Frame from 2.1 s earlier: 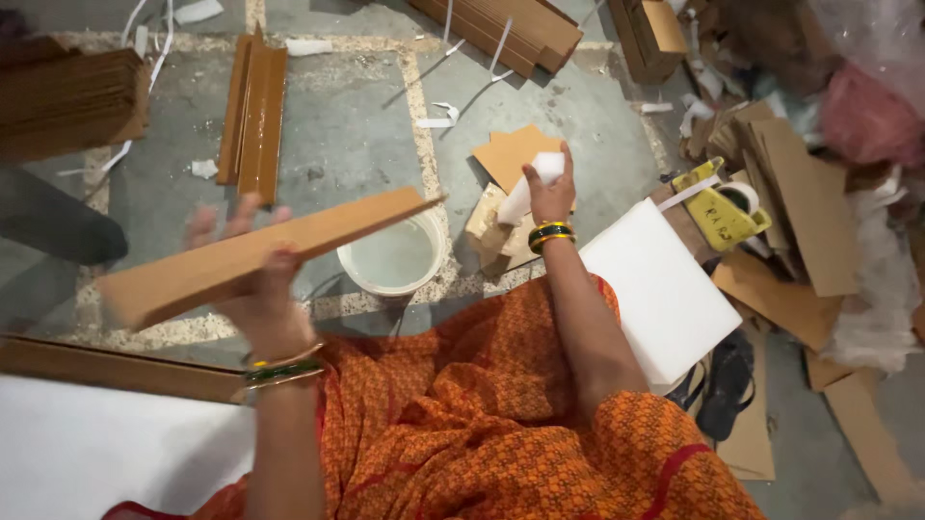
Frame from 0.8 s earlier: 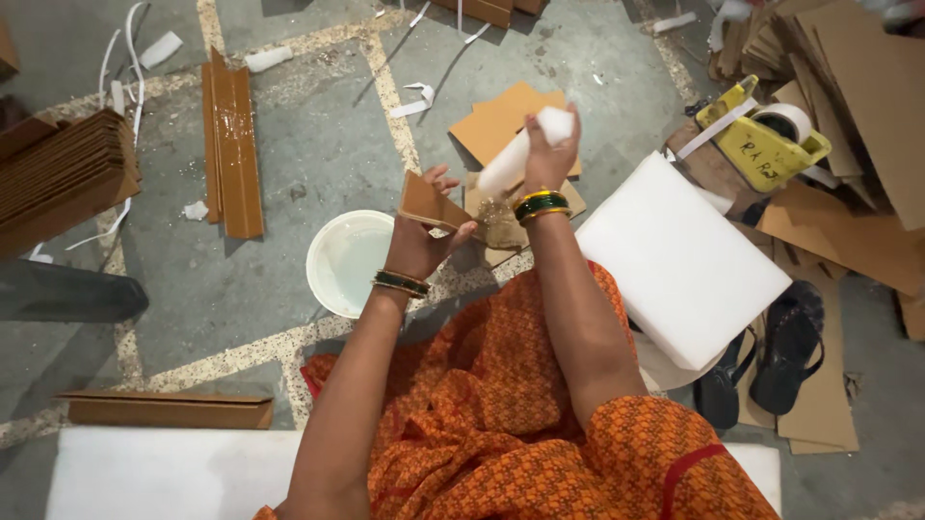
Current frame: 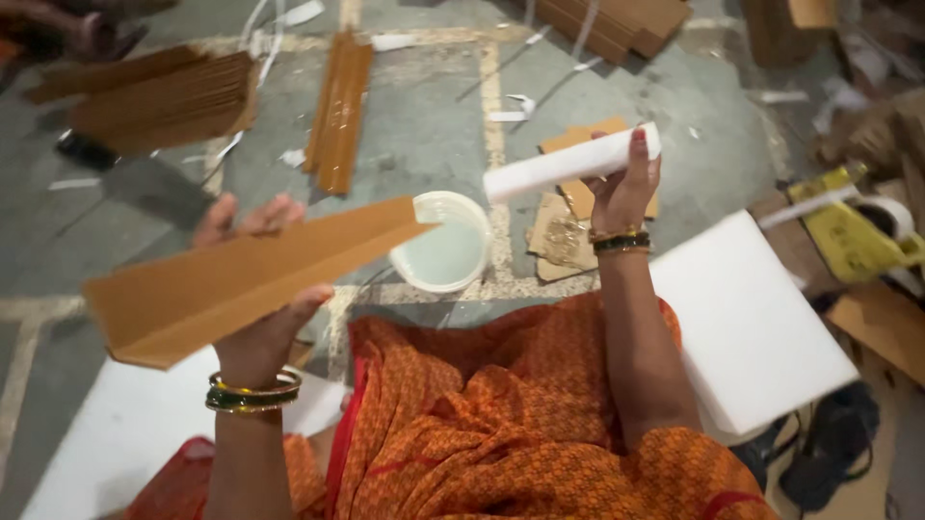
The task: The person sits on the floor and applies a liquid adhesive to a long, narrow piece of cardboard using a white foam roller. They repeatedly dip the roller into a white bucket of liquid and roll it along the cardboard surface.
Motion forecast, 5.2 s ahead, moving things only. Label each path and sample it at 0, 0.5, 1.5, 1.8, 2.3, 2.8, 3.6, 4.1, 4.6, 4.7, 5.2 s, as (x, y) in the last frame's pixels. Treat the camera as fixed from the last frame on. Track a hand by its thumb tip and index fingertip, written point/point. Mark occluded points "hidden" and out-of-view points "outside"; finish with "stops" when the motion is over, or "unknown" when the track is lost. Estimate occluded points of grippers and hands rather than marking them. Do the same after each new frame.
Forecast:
long folded brown cardboard strip: (260, 279) (157, 320) (160, 304) (146, 303) (109, 288) (100, 297) (94, 300) (90, 305) (120, 315) (130, 314) (118, 320)
white foam stick: (571, 163) (436, 223) (436, 213) (461, 192) (480, 180) (480, 193) (447, 224) (441, 223) (470, 201) (472, 198) (518, 169)
left hand: (335, 291)/(239, 208) (249, 314)/(126, 244) (245, 296)/(139, 236) (230, 297)/(117, 236) (161, 292)/(84, 242) (132, 297)/(62, 252) (125, 294)/(47, 254) (110, 300)/(33, 260) (157, 319)/(81, 259) (177, 319)/(100, 257) (173, 323)/(92, 263)
right hand: (642, 139)/(635, 130) (418, 238)/(452, 164) (430, 253)/(456, 181) (447, 218)/(501, 161) (467, 197)/(524, 147) (476, 192)/(516, 159) (442, 224)/(487, 169) (444, 202)/(480, 172) (485, 182)/(486, 178) (481, 185)/(502, 166) (510, 179)/(576, 123)

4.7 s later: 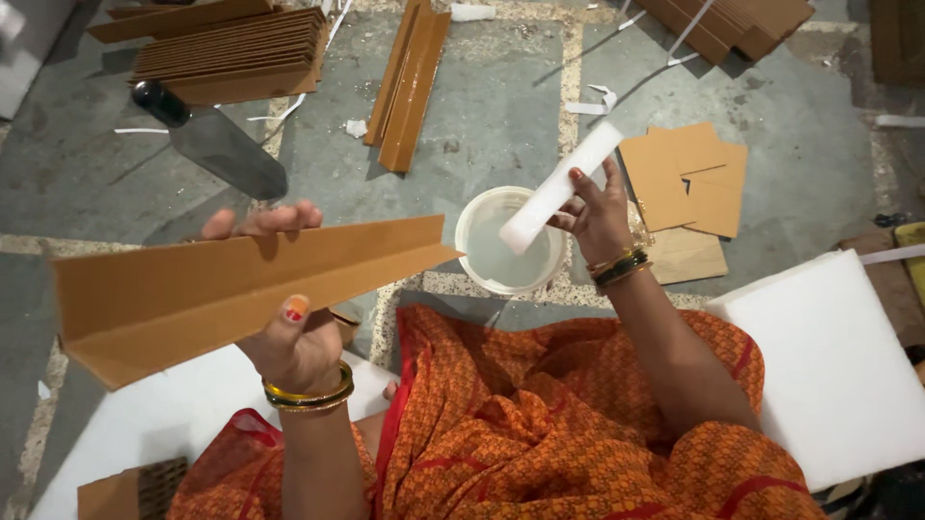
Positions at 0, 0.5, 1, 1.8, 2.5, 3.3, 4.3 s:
long folded brown cardboard strip: (257, 286) (245, 290) (246, 290) (266, 284) (258, 286) (280, 296) (356, 313)
white foam stick: (561, 186) (617, 160) (631, 160) (594, 167) (565, 198) (579, 180) (541, 231)
left hand: (303, 296)/(228, 222) (298, 300)/(220, 228) (295, 300)/(220, 226) (314, 295)/(240, 220) (312, 297)/(237, 220) (335, 314)/(257, 243) (428, 294)/(368, 235)
right hand: (576, 174)/(596, 154) (606, 170)/(693, 115) (639, 152)/(688, 137) (595, 167)/(643, 134) (561, 197)/(598, 145) (606, 172)/(591, 159) (533, 247)/(560, 200)

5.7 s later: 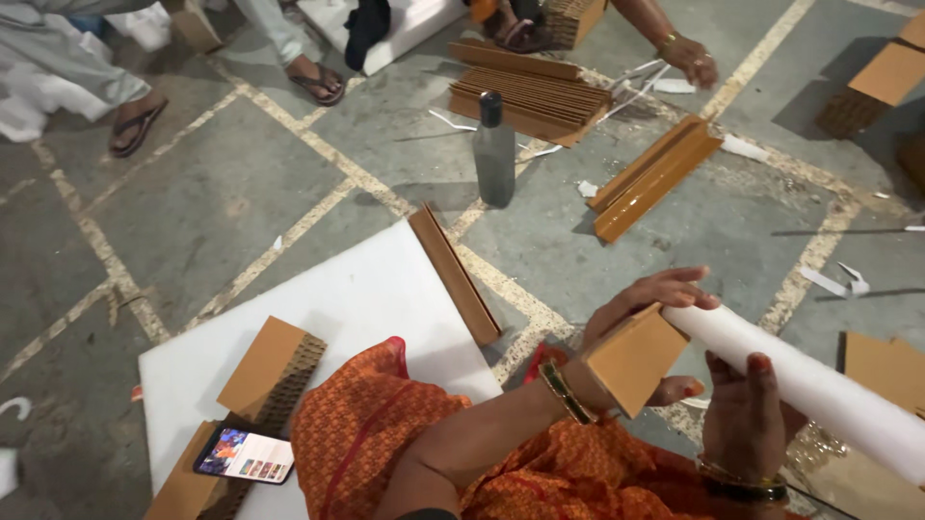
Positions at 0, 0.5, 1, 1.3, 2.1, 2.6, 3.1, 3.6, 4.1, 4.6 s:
long folded brown cardboard strip: (636, 355) (635, 367) (639, 360) (633, 360) (635, 351) (625, 330) (588, 274) (573, 264) (599, 286) (596, 277)
white foam stick: (802, 387) (804, 391) (799, 380) (794, 380) (778, 406) (789, 379) (818, 373) (859, 373) (786, 386) (833, 367)
left hand: (698, 393)/(682, 311) (700, 406)/(684, 317) (701, 387)/(683, 310) (705, 389)/(683, 311) (688, 394)/(668, 318) (661, 388)/(645, 301) (579, 314)/(565, 249) (551, 282)/(535, 225) (601, 324)/(591, 257) (577, 308)/(565, 242)
right hand: (762, 360)/(776, 346) (756, 369)/(776, 350) (759, 363)/(774, 342) (758, 365)/(774, 344) (708, 361)/(752, 355) (739, 340)/(783, 343) (768, 335)/(806, 337) (794, 334)/(827, 337) (738, 337)/(779, 332) (785, 327)/(818, 329)

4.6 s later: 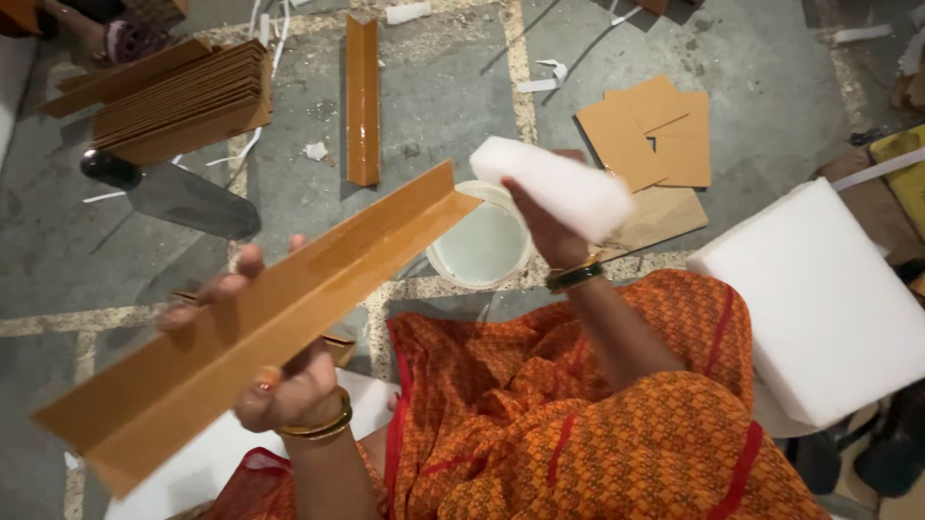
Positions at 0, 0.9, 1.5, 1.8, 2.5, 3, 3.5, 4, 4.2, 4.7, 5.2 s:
long folded brown cardboard strip: (267, 321) (345, 404) (331, 398) (316, 399) (254, 397) (310, 422) (259, 413) (239, 394) (199, 442) (217, 420) (363, 416)
white foam stick: (552, 188) (486, 179) (481, 216) (472, 225) (480, 179) (480, 211) (480, 191) (510, 173) (519, 170) (520, 177) (492, 190)
left hand: (273, 367)/(198, 321) (405, 407)/(348, 344) (376, 438)/(328, 336) (345, 439)/(306, 334) (207, 483)/(171, 368) (351, 463)/(264, 357) (237, 484)/(160, 365) (237, 441)/(158, 350) (235, 451)/(63, 439) (233, 458)/(129, 374) (407, 503)/(352, 411)
right hand: (505, 182)/(525, 166) (455, 239)/(474, 193) (434, 295)/(445, 236) (428, 300)/(452, 236) (461, 230)/(489, 196) (434, 277)/(468, 217) (454, 241)/(490, 211) (479, 222)/(499, 186) (487, 221)/(507, 184) (479, 220)/(502, 183) (463, 241)/(479, 202)

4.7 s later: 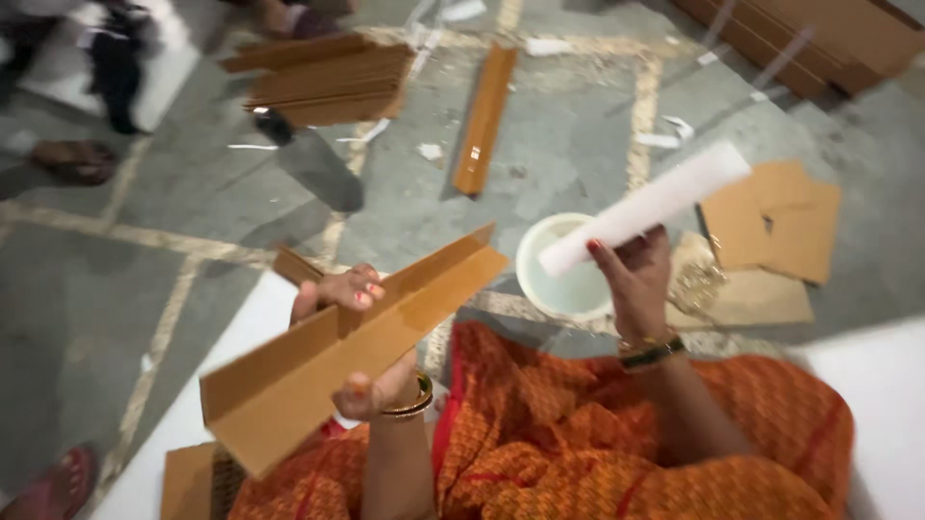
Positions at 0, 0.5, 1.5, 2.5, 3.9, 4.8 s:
long folded brown cardboard strip: (351, 347) (482, 380) (520, 389) (393, 339) (459, 366) (391, 322)
white foam stick: (645, 209) (614, 215) (608, 260) (627, 195) (605, 251) (576, 354)
left hand: (356, 384)/(298, 286) (504, 473)/(478, 371) (542, 446)/(514, 351) (361, 390)/(354, 304) (448, 446)/(434, 362) (345, 362)/(339, 292)
right hand: (591, 242)/(622, 212) (573, 257)/(596, 224) (554, 319)/(592, 254) (586, 237)/(624, 211) (546, 294)/(567, 261) (537, 317)/(562, 307)

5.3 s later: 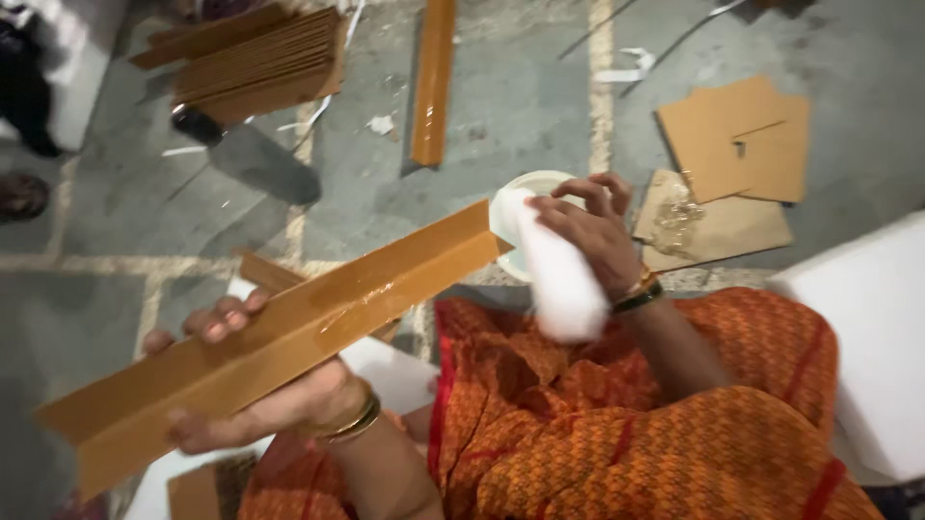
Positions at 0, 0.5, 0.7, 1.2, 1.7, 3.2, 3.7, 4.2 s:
long folded brown cardboard strip: (282, 339) (234, 378) (236, 379) (249, 375) (246, 359) (354, 288) (312, 281) (378, 296)
white foam stick: (554, 264) (519, 212) (522, 194) (550, 192) (545, 204) (578, 187) (618, 169) (613, 175)
left hand: (167, 427)/(175, 353) (202, 443)/(152, 369) (210, 433)/(160, 360) (215, 420)/(166, 349) (259, 370)/(180, 325) (412, 307)/(305, 267) (303, 303)/(232, 271) (429, 303)/(359, 281)
right hand: (532, 237)/(536, 214) (523, 243)/(534, 204) (528, 247)/(542, 201) (533, 241)/(563, 188) (543, 230)/(541, 206) (591, 202)/(545, 182) (619, 190)/(589, 166) (575, 214)/(572, 178)

